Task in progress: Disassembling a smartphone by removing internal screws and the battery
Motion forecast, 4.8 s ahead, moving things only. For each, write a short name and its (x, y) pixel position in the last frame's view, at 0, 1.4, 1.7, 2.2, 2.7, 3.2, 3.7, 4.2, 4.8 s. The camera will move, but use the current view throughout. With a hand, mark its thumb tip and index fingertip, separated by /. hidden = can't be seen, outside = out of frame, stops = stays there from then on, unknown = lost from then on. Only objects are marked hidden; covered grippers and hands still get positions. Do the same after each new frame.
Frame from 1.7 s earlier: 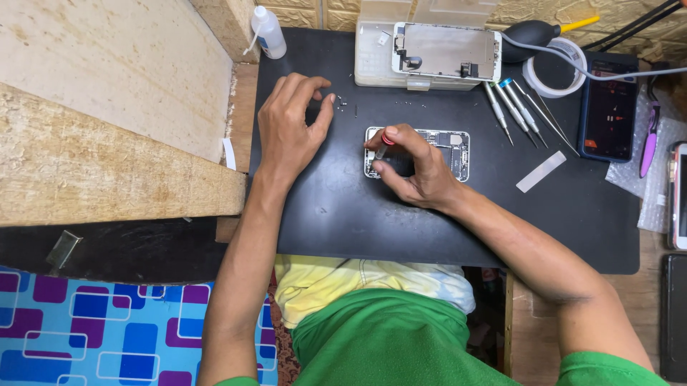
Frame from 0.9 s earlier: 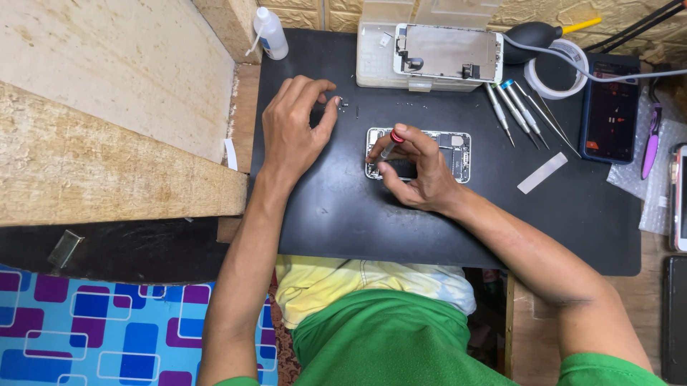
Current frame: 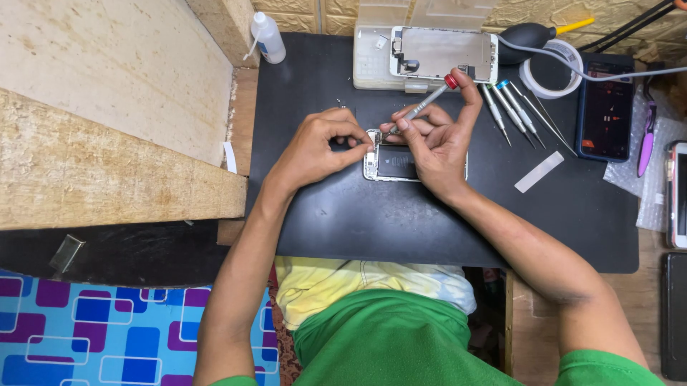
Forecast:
red-capped precision screwdriver: (422, 106) (412, 114) (381, 157) (418, 113) (392, 157) (384, 163) (377, 163) (374, 163) (388, 160)
left hand: (370, 145)/(371, 147) (318, 104)/(320, 97) (319, 100)/(322, 96) (362, 132)/(359, 125) (366, 136)/(365, 131) (363, 135)/(364, 130) (359, 132)/(360, 125) stops
right hand: (399, 120)/(452, 76) (406, 135)/(407, 83) (379, 179)/(389, 175) (419, 125)/(407, 118) (391, 167)/(389, 166) (386, 165)/(386, 169) (380, 163)/(374, 169) stops

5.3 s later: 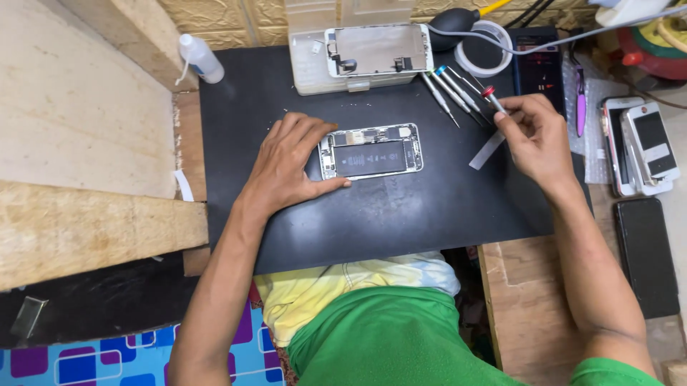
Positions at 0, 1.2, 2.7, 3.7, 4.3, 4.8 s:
red-capped precision screwdriver: (499, 107) (458, 76) (458, 87) stops
metal tweezers: (471, 89) (471, 89) (427, 143) (414, 144) (415, 144) (413, 152)
left hand: (350, 185)/(333, 130) (347, 188)/(339, 129) (368, 211)/(344, 148) (367, 211)/(348, 143) (370, 210)/(362, 147) (370, 209)/(362, 147)
right hand: (500, 115)/(498, 107) (460, 82)/(460, 72) (417, 158)/(419, 136) (405, 149)/(409, 145) (405, 148)/(408, 147) (402, 156)/(409, 149)

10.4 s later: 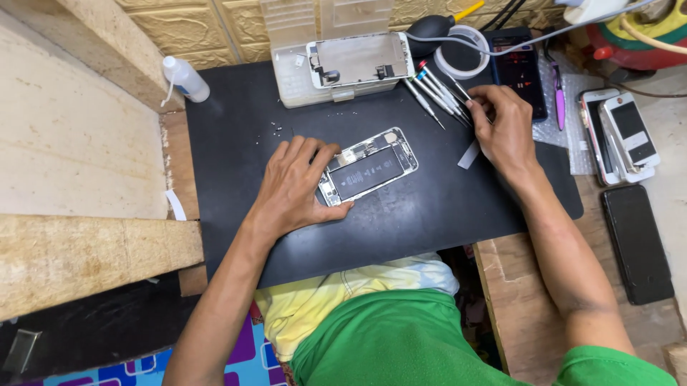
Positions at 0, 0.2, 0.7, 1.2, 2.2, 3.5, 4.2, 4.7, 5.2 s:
metal tweezers: (468, 98) (464, 97) (474, 110) (474, 110) (474, 110) (420, 146) (416, 153) (430, 209) (423, 219)
left hand: (348, 210)/(340, 152) (344, 206)/(339, 153) (342, 206)/(338, 155) (344, 204)/(337, 156) (355, 202)/(353, 155) (359, 193)/(359, 149) stops
right hand: (470, 102)/(469, 93) (468, 104)/(467, 95) (391, 161)/(388, 150) (372, 159)/(371, 150) (427, 143)/(424, 132) (397, 164)/(399, 154) (403, 162)/(405, 158) (410, 207)/(411, 202) (422, 221)/(413, 217)

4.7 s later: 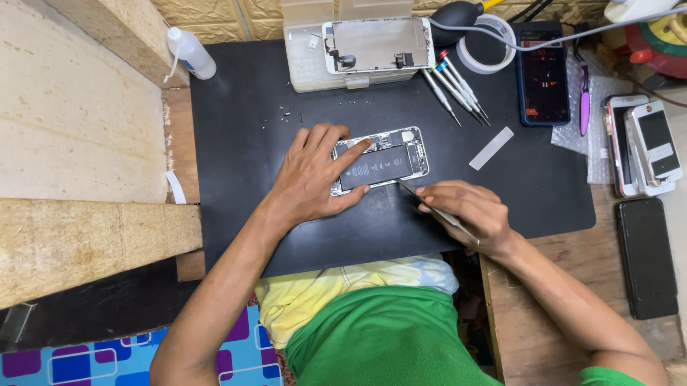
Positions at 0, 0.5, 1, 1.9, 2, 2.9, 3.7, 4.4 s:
black phone battery: (376, 167) (376, 167) (377, 167) (378, 165) (378, 164) (376, 166) (373, 166) (374, 150)
metal tweezers: (441, 213) (433, 224) (430, 223) (434, 216) (435, 215) (479, 94) (487, 106) (487, 106)
left hand: (366, 187)/(367, 146) (366, 188)/(368, 146) (366, 188)/(367, 146) (367, 189)/(368, 146) (368, 189)/(368, 146) (367, 187)/(365, 145) (366, 189)/(364, 148) (358, 168)/(358, 148)
right hand: (420, 209)/(422, 204) (432, 225)/(421, 219) (426, 221)/(423, 224) (420, 206)/(423, 214) (420, 203)/(423, 212) (483, 103)/(486, 95) (406, 178)/(406, 174) (418, 151)/(418, 146)

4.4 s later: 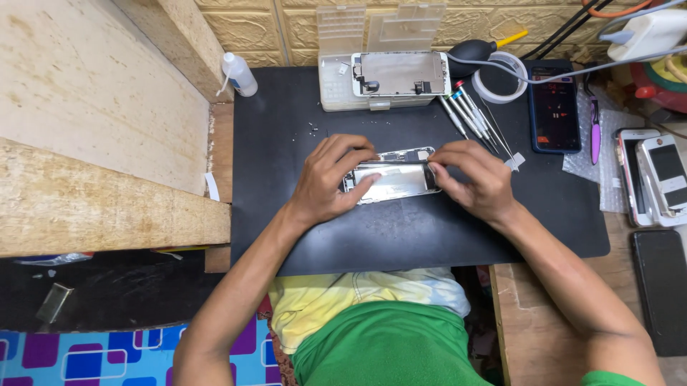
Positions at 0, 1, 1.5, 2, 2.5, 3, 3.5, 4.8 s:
black phone battery: (392, 163) (320, 80) (330, 86) stops
left hand: (376, 177)/(377, 158) (311, 59)/(310, 58) (321, 64)/(308, 63) (362, 211)/(342, 155) (350, 206)/(338, 153) (348, 204)/(344, 176) stops
right hand: (432, 163)/(431, 159) (461, 176)/(461, 172) (459, 176)/(458, 174) (430, 198)/(434, 143) (416, 196)/(421, 150) (405, 190)/(406, 158) (399, 170)/(394, 161) (387, 170)/(389, 167)

